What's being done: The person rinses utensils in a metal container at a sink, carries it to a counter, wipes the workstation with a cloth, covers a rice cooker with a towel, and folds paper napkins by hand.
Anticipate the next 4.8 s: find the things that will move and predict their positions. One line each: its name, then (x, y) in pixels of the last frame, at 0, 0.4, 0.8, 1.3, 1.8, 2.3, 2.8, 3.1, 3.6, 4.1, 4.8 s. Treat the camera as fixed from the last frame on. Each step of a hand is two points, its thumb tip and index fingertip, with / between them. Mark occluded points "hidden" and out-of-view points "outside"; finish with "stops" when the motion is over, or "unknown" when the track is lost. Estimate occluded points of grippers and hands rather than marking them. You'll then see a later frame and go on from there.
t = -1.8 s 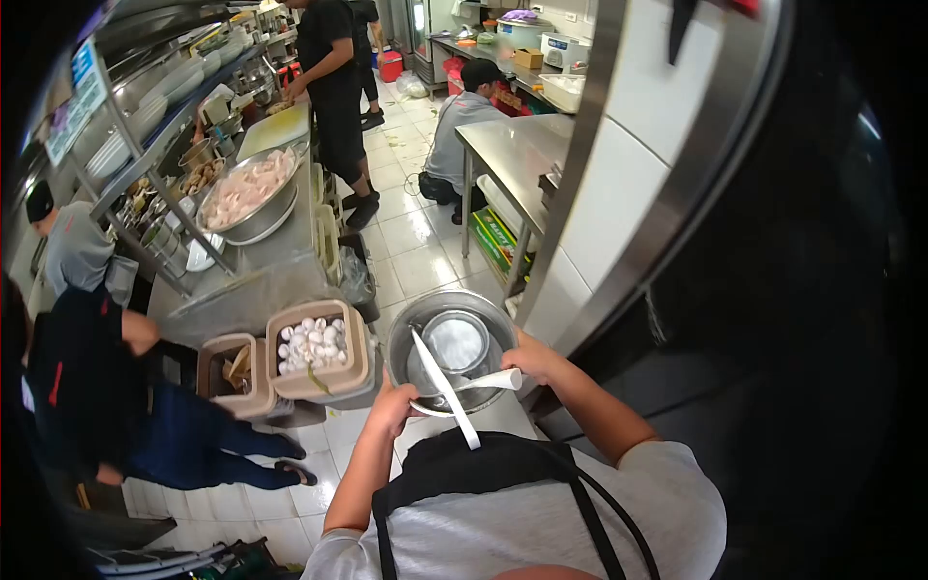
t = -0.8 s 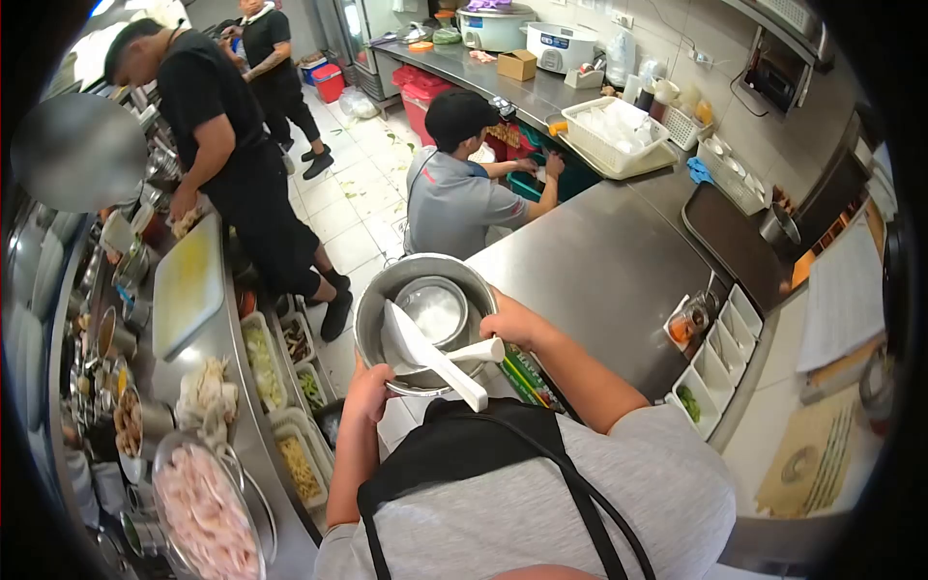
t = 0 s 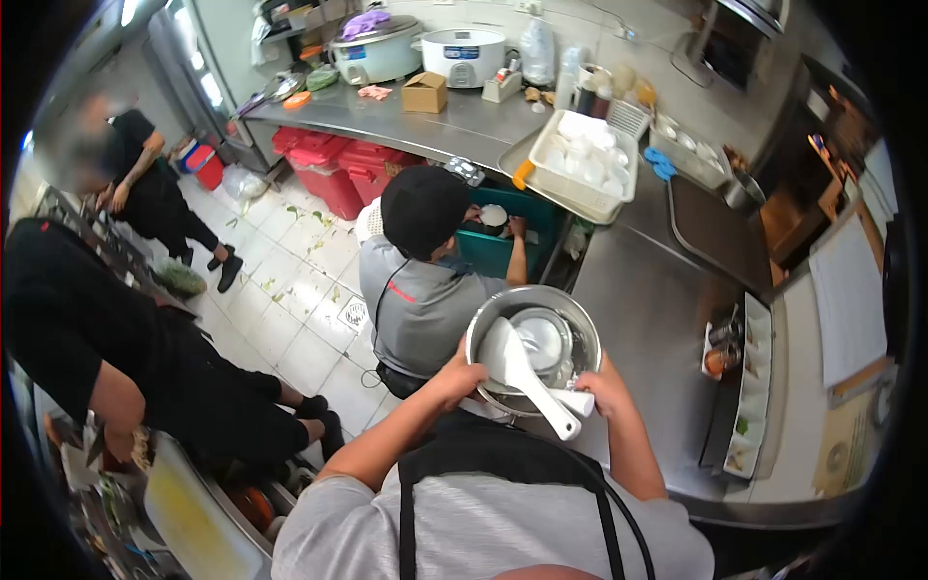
metal pot with utensils: (532, 351) (499, 340) (375, 340) (269, 313) (269, 278) (262, 274) (240, 270) (233, 272) (247, 247) (276, 172) (285, 116)
left hand: (485, 377)/(477, 328) (452, 370)/(445, 323) (339, 379)/(327, 341) (238, 344)/(243, 317) (237, 305)/(251, 293) (236, 307)/(248, 291) (215, 299)/(223, 278) (208, 298)/(215, 278) (221, 272)/(230, 255) (252, 186)/(258, 179) (265, 125)/(273, 121)
right hand: (579, 385)/(576, 346) (550, 366)/(545, 330) (426, 350)/(416, 312) (301, 326)/(306, 292) (296, 289)/(305, 260) (283, 281)/(290, 253) (261, 275)/(269, 248) (251, 276)/(261, 252) (264, 249)/(275, 228) (294, 172)/(304, 161) (294, 116)/(306, 110)

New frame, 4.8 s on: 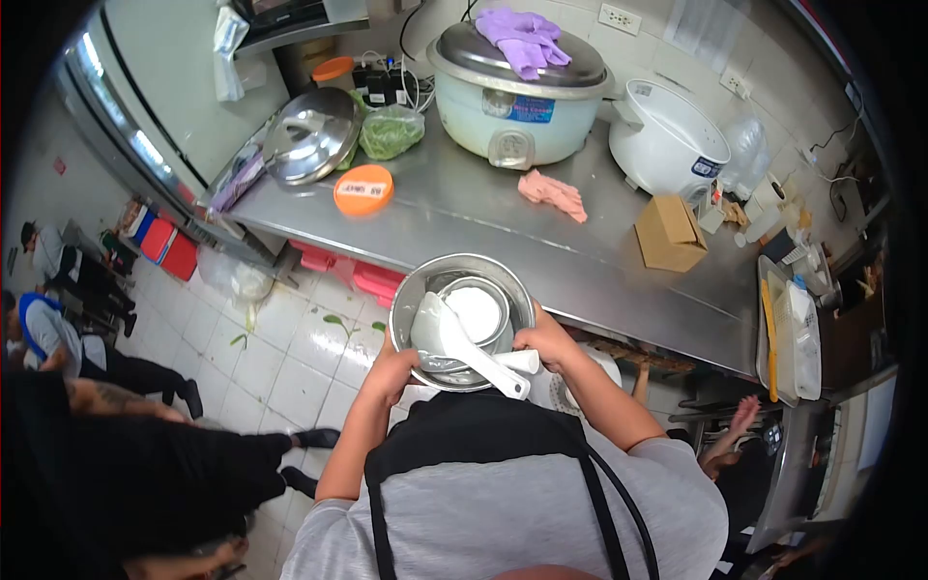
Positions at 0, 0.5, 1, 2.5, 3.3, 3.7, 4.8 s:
metal pot with utensils: (463, 322) (448, 238) (447, 235) (453, 228) (566, 197) (603, 179) (609, 176)
pink cloth: (552, 193) (552, 193) (563, 163) (571, 234) (645, 278) (687, 294) (671, 316)
left hand: (418, 361)/(405, 318) (403, 262)/(405, 241) (400, 240)/(400, 230) (405, 216)/(410, 220) (527, 194)/(528, 200) (574, 176)/(572, 180) (586, 169)/(572, 166)
right hand: (518, 343)/(512, 298) (493, 237)/(496, 214) (564, 168)/(563, 163) (571, 252)/(563, 234) (642, 293)/(640, 279) (685, 306)/(687, 293) (664, 325)/(668, 312)

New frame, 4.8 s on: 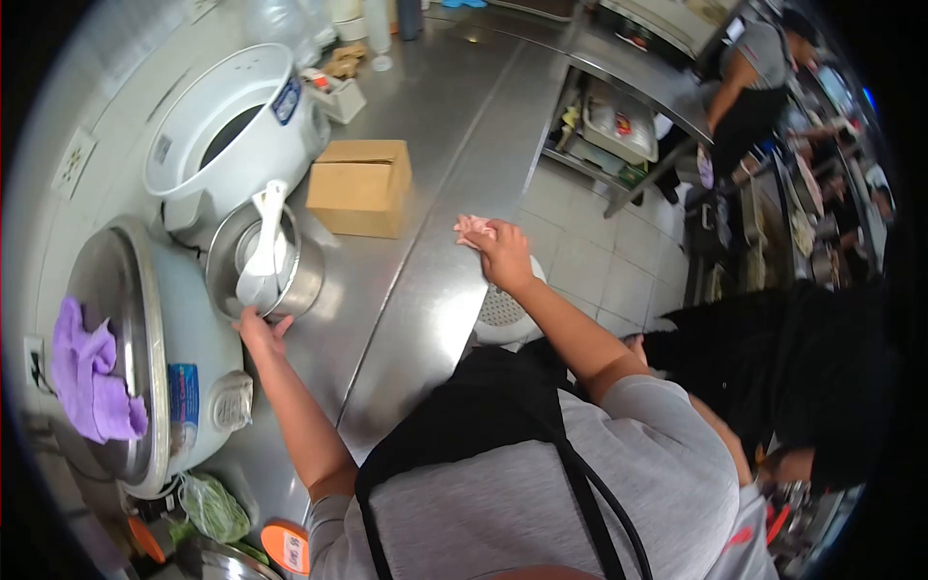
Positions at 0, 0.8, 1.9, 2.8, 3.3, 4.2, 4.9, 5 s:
pink cloth: (473, 229) (589, 282) (668, 195) (502, 61) (463, 45) (575, 64) (539, 30) (539, 29)
left hand: (254, 304)/(244, 310) (317, 316)/(295, 322) (502, 215)/(474, 207) (542, 171)/(527, 181) (456, 139)/(433, 143) (530, 90)/(509, 86) (549, 77)/(532, 69) (550, 77)/(533, 70)
right hand: (483, 246)/(469, 236) (595, 271)/(590, 264) (678, 186)/(671, 186) (510, 78)/(496, 66) (471, 53)/(461, 50) (577, 59)/(577, 60) (552, 41)/(542, 31) (552, 40)/(542, 31)

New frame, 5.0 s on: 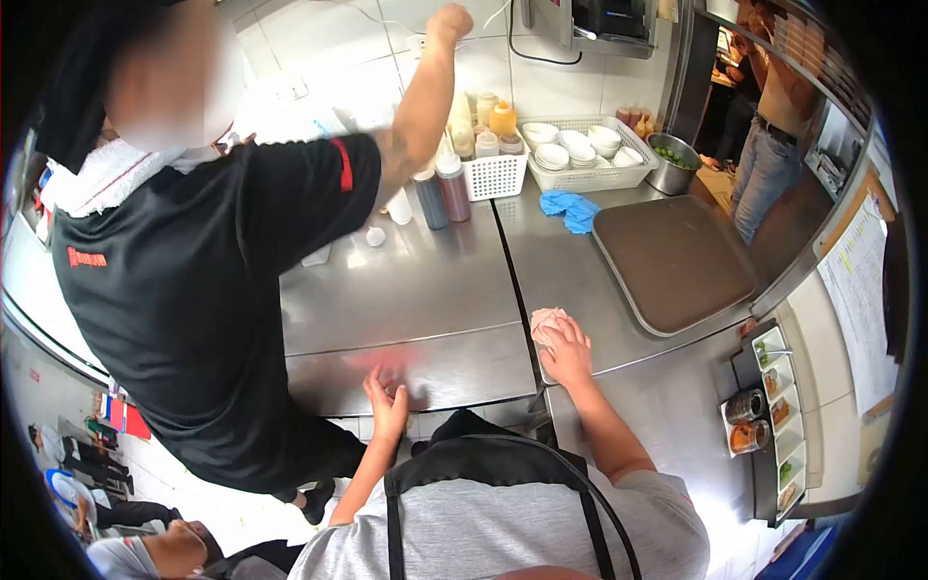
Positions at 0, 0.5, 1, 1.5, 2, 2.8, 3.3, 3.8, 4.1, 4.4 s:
left hand: (402, 389)/(380, 365) (407, 389)/(385, 364) (409, 397)/(386, 373) (416, 400)/(394, 376) (419, 406)/(399, 381) stops

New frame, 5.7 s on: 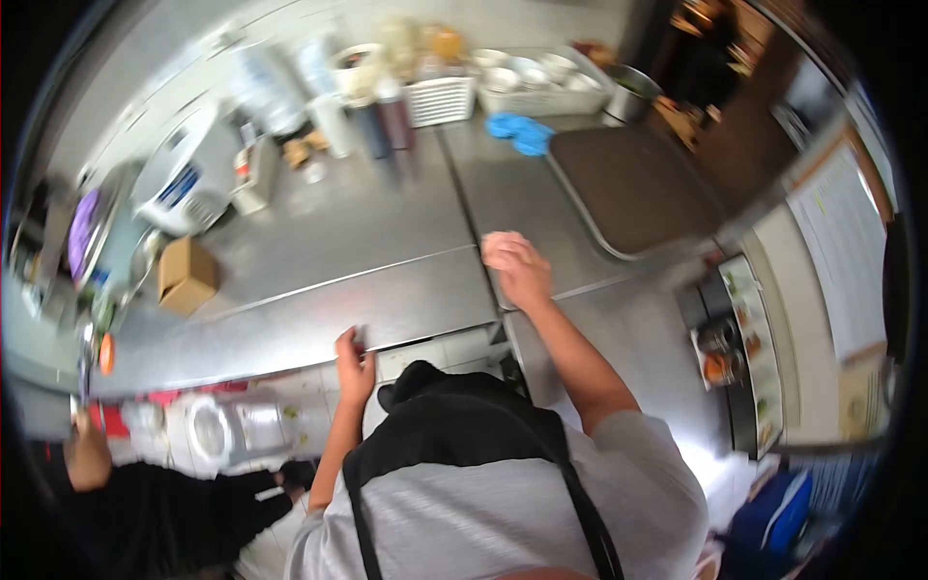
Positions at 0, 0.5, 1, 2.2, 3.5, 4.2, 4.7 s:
pink cloth: (502, 246) (498, 254) (497, 257) (333, 290) (219, 290) (213, 228) (199, 254)
left hand: (369, 354)/(354, 329) (370, 364)/(366, 344) (401, 416)/(409, 415) (306, 502)/(304, 500) (329, 517)/(327, 518) (192, 366)/(175, 364) (169, 296)/(162, 291)
right hand: (507, 268)/(501, 253) (504, 269)/(497, 265) (507, 273)/(502, 259) (325, 298)/(328, 289) (229, 291)/(221, 286) (218, 236)/(213, 226) (210, 255)/(204, 247)

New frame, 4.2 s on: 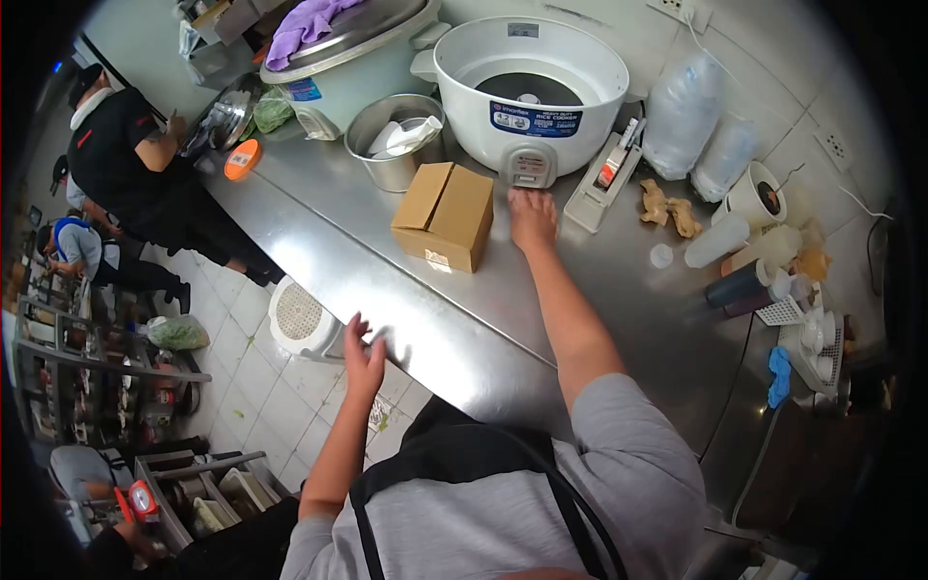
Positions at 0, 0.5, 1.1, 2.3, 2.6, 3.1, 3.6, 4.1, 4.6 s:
pink cloth: (519, 193) (477, 202) (428, 214) (302, 236) (505, 283) (539, 355) (537, 358) (534, 404) (588, 438)
small cardboard box: (444, 216) (452, 221) (327, 224) (200, 303) (283, 245) (433, 204) (437, 211) stops
left hand: (385, 341)/(358, 314) (417, 239)/(403, 211) (269, 231)/(277, 230) (168, 330)/(172, 325) (228, 252)/(235, 241) (370, 195)/(377, 193) (325, 302)/(320, 280) (352, 474)/(346, 471) (351, 445)/(346, 435)
right hand: (520, 209)/(521, 190) (500, 227)/(497, 208) (429, 231)/(431, 216) (305, 244)/(304, 242) (505, 307)/(502, 288) (526, 383)/(536, 365) (521, 382)/(535, 361) (527, 430)/(534, 410) (575, 456)/(586, 443)

